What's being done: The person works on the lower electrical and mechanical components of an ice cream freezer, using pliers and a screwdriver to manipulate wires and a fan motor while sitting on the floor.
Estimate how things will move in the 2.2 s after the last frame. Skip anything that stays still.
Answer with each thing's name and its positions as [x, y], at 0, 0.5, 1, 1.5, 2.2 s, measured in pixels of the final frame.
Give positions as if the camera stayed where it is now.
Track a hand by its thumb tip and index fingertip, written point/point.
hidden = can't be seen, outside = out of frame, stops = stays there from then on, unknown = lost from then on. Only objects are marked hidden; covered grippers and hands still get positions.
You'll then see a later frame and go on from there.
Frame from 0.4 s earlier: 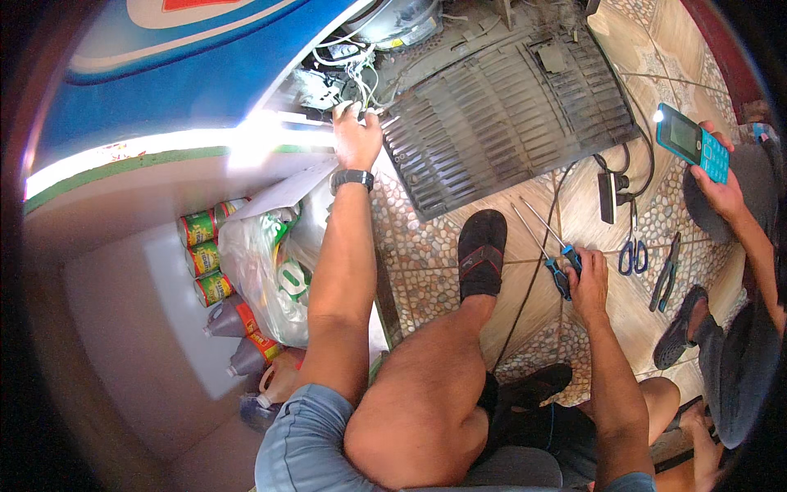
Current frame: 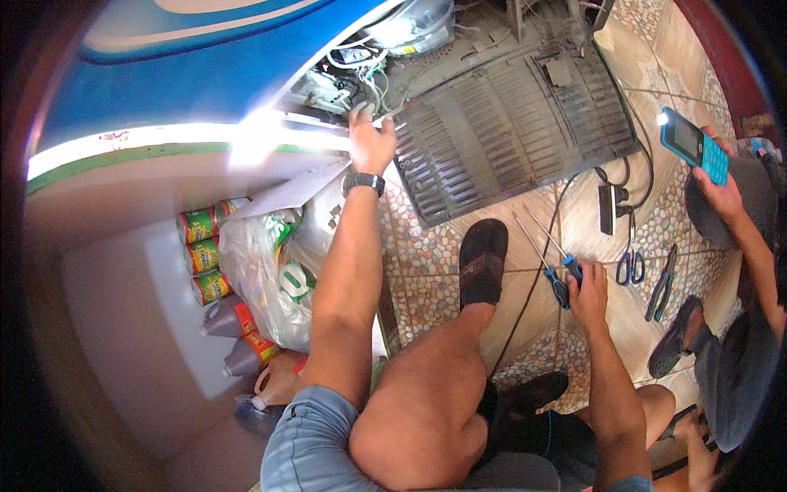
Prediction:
blue and black handled screwdriver: [567, 260] [571, 256] [526, 223] [406, 90] [384, 87]
right hand: [575, 278]/[582, 261] [577, 272]/[586, 255] [536, 243]/[543, 227] [412, 106]/[429, 86] [399, 82]/[384, 98]

